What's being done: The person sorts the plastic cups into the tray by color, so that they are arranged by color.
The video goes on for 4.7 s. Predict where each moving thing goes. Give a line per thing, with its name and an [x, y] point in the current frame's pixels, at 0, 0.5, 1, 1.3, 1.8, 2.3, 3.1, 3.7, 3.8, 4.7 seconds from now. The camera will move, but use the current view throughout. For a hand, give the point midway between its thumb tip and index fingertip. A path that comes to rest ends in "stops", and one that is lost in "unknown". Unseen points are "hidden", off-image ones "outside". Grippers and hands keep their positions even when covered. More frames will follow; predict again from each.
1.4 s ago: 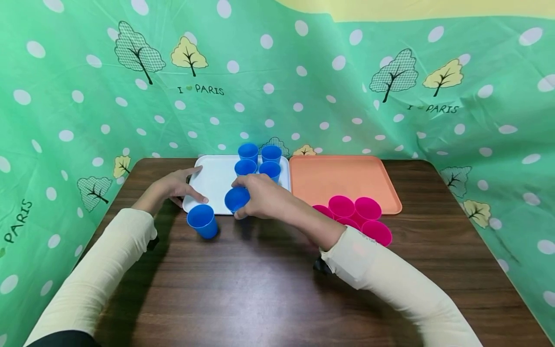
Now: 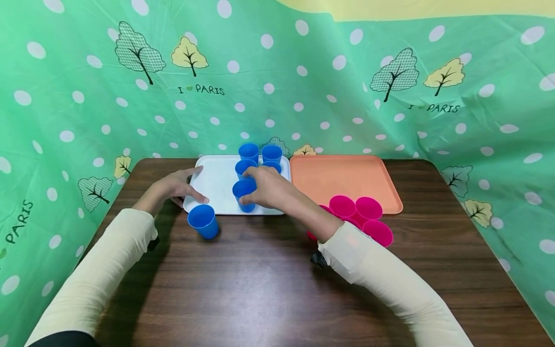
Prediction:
blue plastic cup: [203, 222] [203, 222] [203, 222] [202, 221] [200, 222] [201, 224] [218, 225] [242, 219] [246, 217] [269, 196]
right hand: [249, 188] [234, 191] [212, 210] [204, 220] [203, 219] [204, 221] [221, 224] [246, 219] [250, 219] [275, 196]

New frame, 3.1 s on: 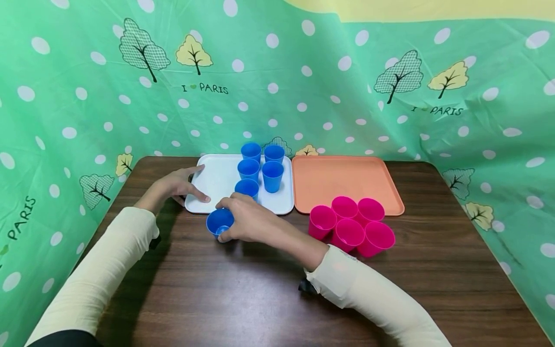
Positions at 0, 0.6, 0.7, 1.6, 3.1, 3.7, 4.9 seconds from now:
blue plastic cup: [220, 225] [244, 219] [248, 217] [272, 196] stops
right hand: [224, 224] [249, 219] [253, 219] [278, 196] [279, 188] [295, 184] [368, 177]

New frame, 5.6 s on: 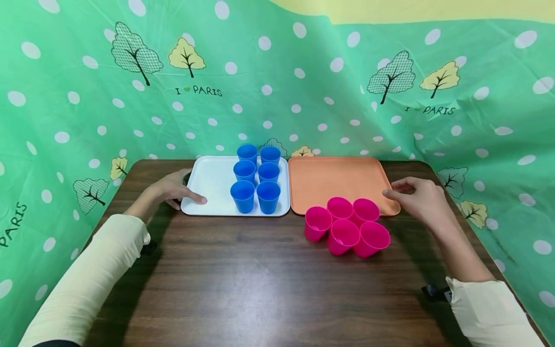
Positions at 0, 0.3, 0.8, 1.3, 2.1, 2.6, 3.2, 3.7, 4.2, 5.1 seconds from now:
left hand: [207, 185] [201, 180] [189, 158] [212, 158] [255, 175] [289, 196] [313, 209] [324, 221] [330, 220] [332, 219]
right hand: [399, 190] [408, 196] [408, 197] [402, 190] [395, 192] stops

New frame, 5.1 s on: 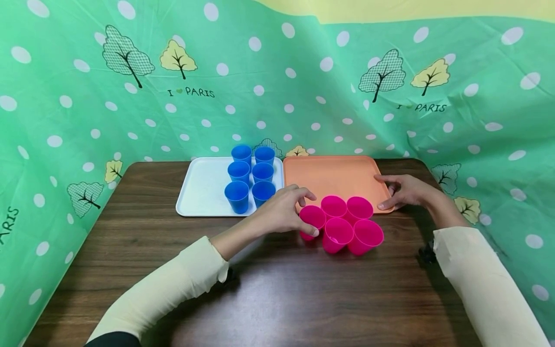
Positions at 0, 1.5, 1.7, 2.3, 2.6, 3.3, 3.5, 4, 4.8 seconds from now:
pink plastic cup: [312, 222] [308, 208] [309, 204] [310, 184] [309, 179] [316, 176] [316, 175] [317, 171] [318, 163]
left hand: [326, 217] [322, 206] [323, 201] [322, 180] [321, 175] [327, 169] [327, 167] [324, 167] [323, 174]

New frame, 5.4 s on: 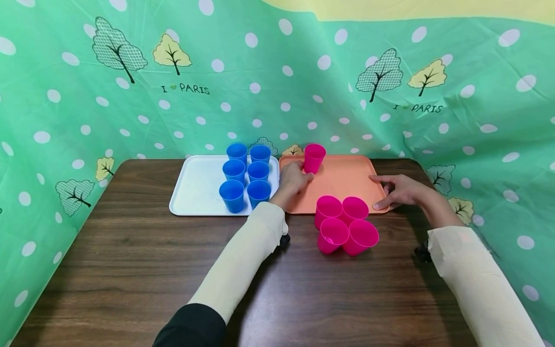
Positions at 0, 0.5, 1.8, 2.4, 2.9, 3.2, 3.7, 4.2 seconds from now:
left hand: [319, 170] [315, 169] [339, 179] [359, 202] [349, 211] [347, 209] [348, 210] [349, 205]

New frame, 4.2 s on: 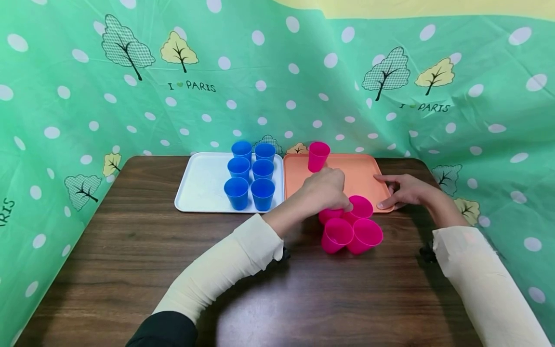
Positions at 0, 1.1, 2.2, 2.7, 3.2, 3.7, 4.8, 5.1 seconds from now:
pink plastic cup: [329, 211] [315, 183] [297, 163] [295, 161] [296, 160] [297, 160] [297, 166] hidden
left hand: [354, 204] [337, 173] [317, 156] [316, 154] [316, 152] [316, 151] [324, 154] [335, 159]

